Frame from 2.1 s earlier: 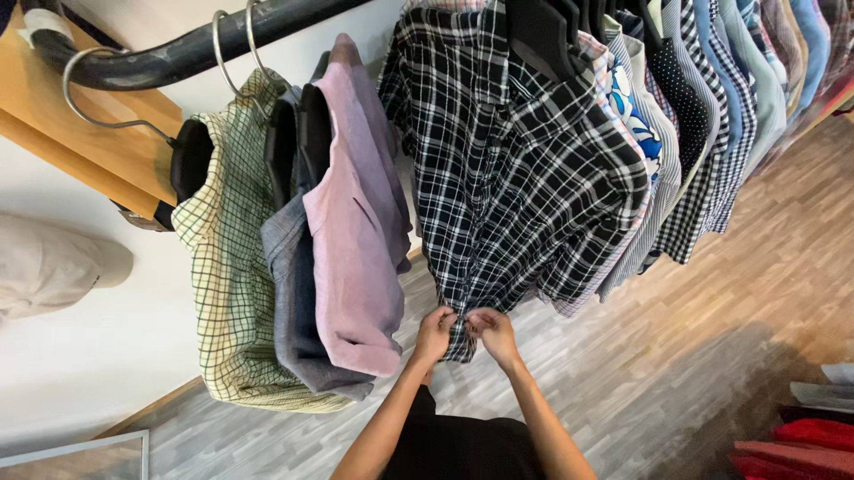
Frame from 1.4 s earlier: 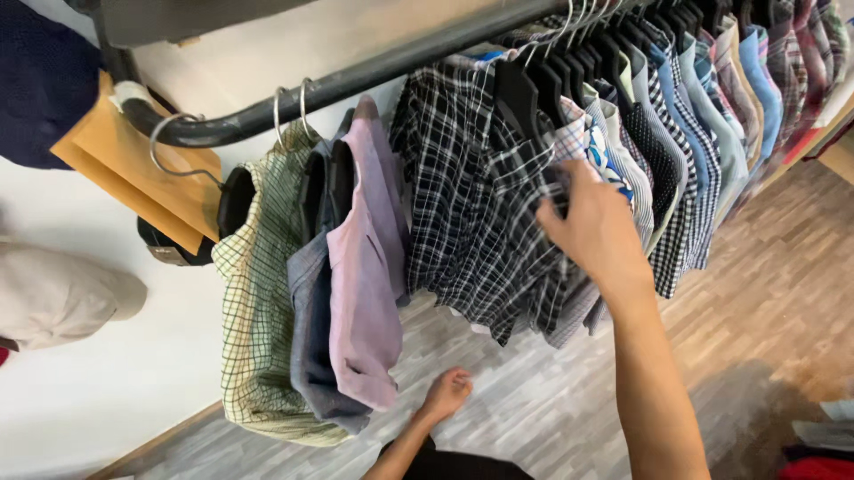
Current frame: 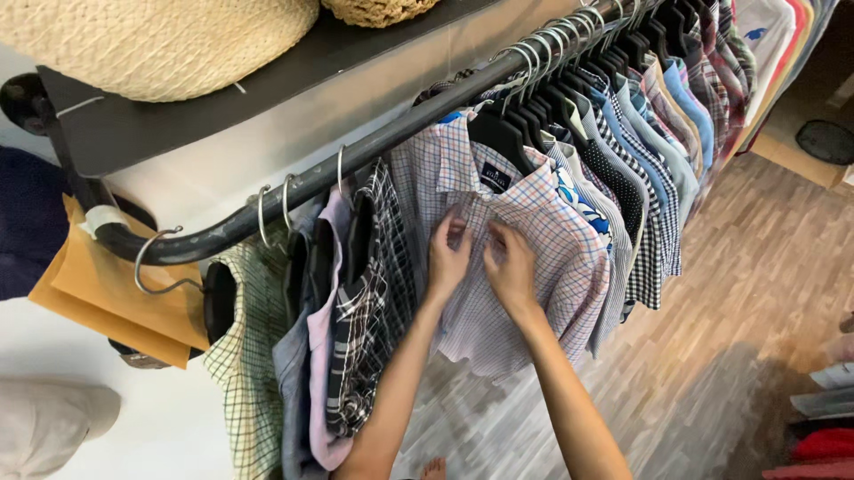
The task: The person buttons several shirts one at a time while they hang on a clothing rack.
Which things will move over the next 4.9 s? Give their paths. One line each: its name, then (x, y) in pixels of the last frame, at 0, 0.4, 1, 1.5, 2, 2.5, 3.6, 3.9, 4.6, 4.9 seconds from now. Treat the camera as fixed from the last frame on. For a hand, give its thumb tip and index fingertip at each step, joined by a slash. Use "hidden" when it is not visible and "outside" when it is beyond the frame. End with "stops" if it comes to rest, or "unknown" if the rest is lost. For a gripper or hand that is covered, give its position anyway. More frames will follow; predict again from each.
pink and blue checked shirt: (504, 247) (504, 238) (502, 234) (499, 229) (499, 233) stops
left hand: (470, 231)/(457, 209) (470, 231)/(482, 222) (485, 210)/(485, 206) (483, 214)/(484, 212) (481, 218)/(485, 214) (477, 223)/(478, 218) (478, 252)/(479, 249) (478, 253)/(479, 253) (479, 256)/(475, 256) (478, 257)/(470, 256)
right hand: (488, 246)/(490, 223) (474, 235)/(494, 211) (497, 219)/(497, 213) (493, 220)/(490, 214) (487, 223)/(491, 214) (482, 226)/(487, 223) (489, 255)/(492, 247) (486, 256)/(490, 249) (475, 263)/(477, 256) (472, 264)/(473, 256)

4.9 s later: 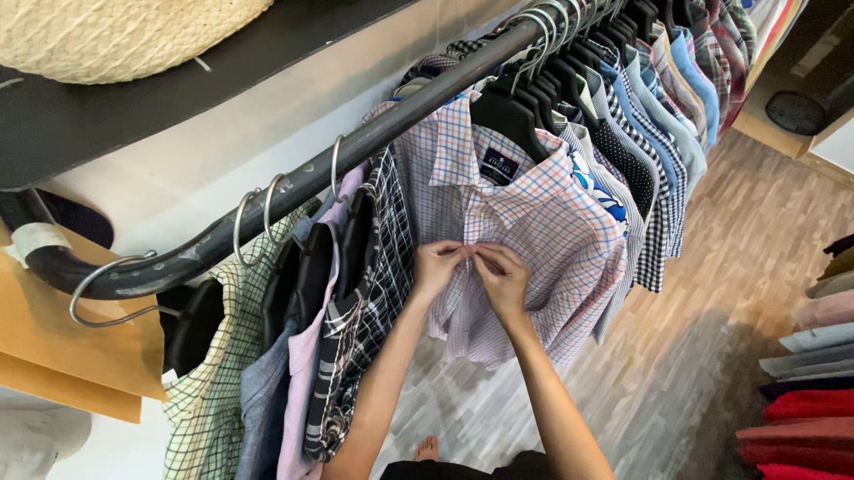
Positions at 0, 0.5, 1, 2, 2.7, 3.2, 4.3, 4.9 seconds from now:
left hand: (476, 246)/(467, 244) (472, 251)/(473, 246) (472, 255)/(472, 247) (471, 256)/(474, 256) (466, 273)/(470, 260) (466, 273)/(463, 271) (471, 283)/(471, 280) (458, 282)/(464, 279)
right hand: (472, 254)/(474, 246) (478, 253)/(480, 246) (475, 256)/(478, 247) (470, 260)/(473, 250) (480, 276)/(490, 257) (477, 280)/(482, 271) (469, 287)/(474, 278) (462, 290)/(464, 287)

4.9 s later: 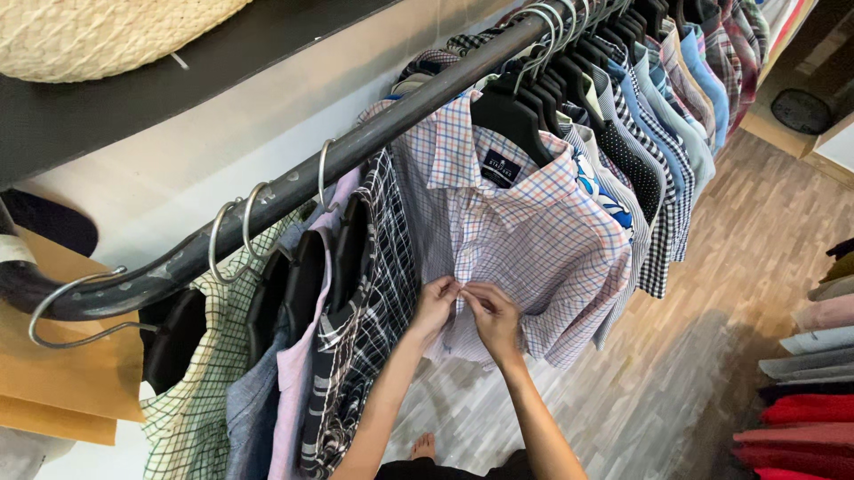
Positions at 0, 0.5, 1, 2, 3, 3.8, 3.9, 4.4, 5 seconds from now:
pink and blue checked shirt: (511, 229) (513, 229) (513, 231) (511, 228) (503, 231) (496, 229) (494, 228) (494, 229) (500, 234)
left hand: (458, 283)/(463, 280) (459, 300)/(459, 288) (459, 305)/(454, 302) (462, 310)/(461, 308) (450, 331)/(449, 332) (460, 350)/(458, 346) (461, 349)/(460, 345) (465, 353)/(466, 351) (461, 356)/(464, 355)
right hand: (462, 292)/(463, 289) (467, 304)/(478, 284) (469, 309)/(473, 301) (465, 316)/(464, 309) (469, 337)/(474, 333) (469, 347)/(468, 341) (470, 346)/(469, 340) (470, 347)/(470, 343) (466, 357)/(465, 353)

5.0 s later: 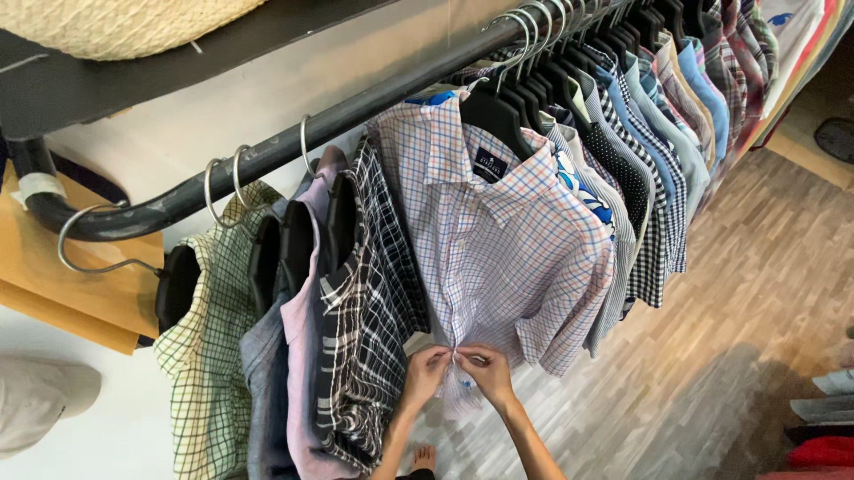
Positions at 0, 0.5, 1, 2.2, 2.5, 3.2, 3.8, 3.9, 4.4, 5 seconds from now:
left hand: (450, 354)/(454, 354) (453, 355)/(453, 361) (459, 378)/(455, 371) (462, 368)/(459, 369) (460, 368)/(459, 367) (458, 374)/(455, 372) (463, 369)/(464, 372) (461, 372)/(464, 375) (460, 402)/(462, 400) (466, 401)/(460, 398)
right hand: (456, 356)/(455, 352) (456, 358)/(460, 359) (464, 369)/(465, 354) (466, 370)/(469, 368) (470, 373)/(465, 368) (460, 382)/(454, 376) (449, 410)/(456, 379) (450, 404)/(453, 385) (455, 407)/(461, 385) (479, 399)/(488, 376)

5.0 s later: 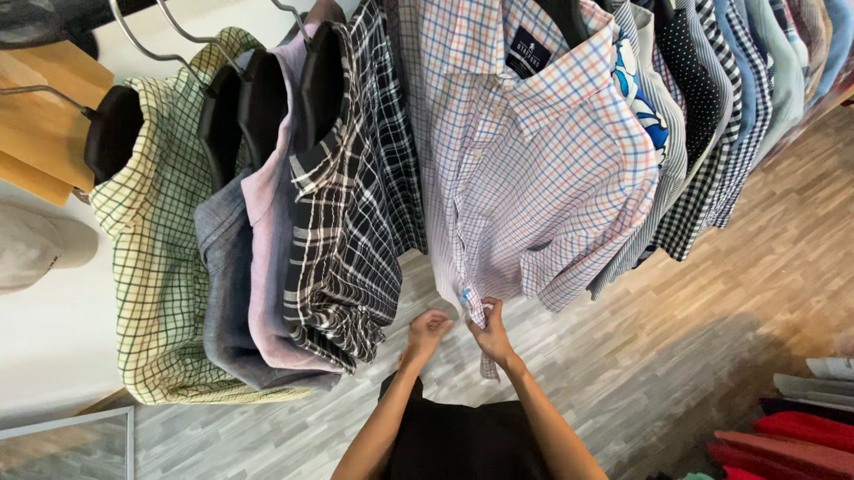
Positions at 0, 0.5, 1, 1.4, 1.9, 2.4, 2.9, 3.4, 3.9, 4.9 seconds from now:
left hand: (454, 320)/(449, 316) (472, 309)/(470, 301) (450, 307)/(447, 304) (451, 307)/(454, 308) (452, 301)/(455, 300) (457, 303)/(456, 298) (445, 296)/(452, 295) (450, 301)/(455, 297) stops
right hand: (468, 320)/(481, 300) (482, 319)/(482, 326) (466, 310)/(465, 306) (456, 316)/(458, 308) (455, 309)/(459, 299) (457, 307)/(459, 300) (453, 303)/(454, 297) (456, 305)/(457, 298) stops

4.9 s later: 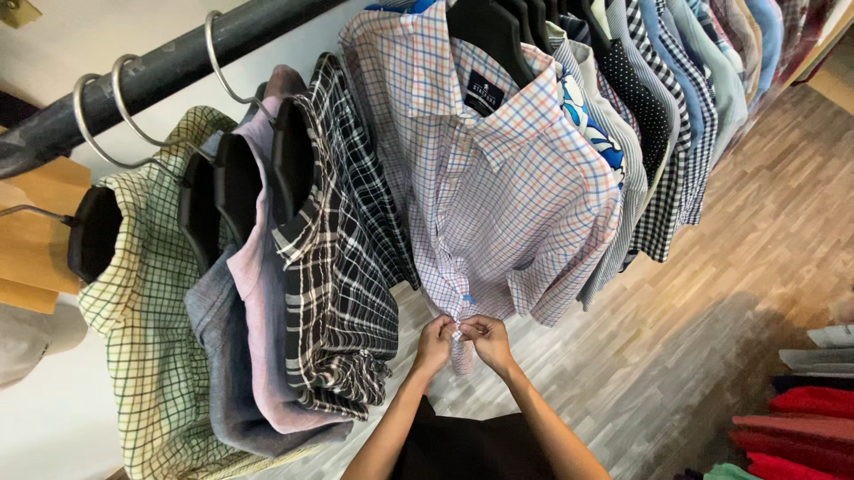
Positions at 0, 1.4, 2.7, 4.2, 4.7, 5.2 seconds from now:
pink and blue checked shirt: (491, 173) (466, 186) (334, 251) (339, 229) stops
blue floral shirt: (594, 131) (594, 131) (594, 131) (489, 162) (483, 160) (484, 170)
left hand: (453, 324)/(458, 326) (438, 371)/(418, 367) (384, 285)/(321, 279) (463, 165)/(464, 159) (463, 177)/(460, 179) (456, 192)/(459, 195)
right hand: (461, 326)/(458, 321) (585, 242)/(592, 218) (397, 258)/(402, 225) (470, 174)/(472, 173) (472, 188)/(471, 184) (470, 204)/(470, 194)

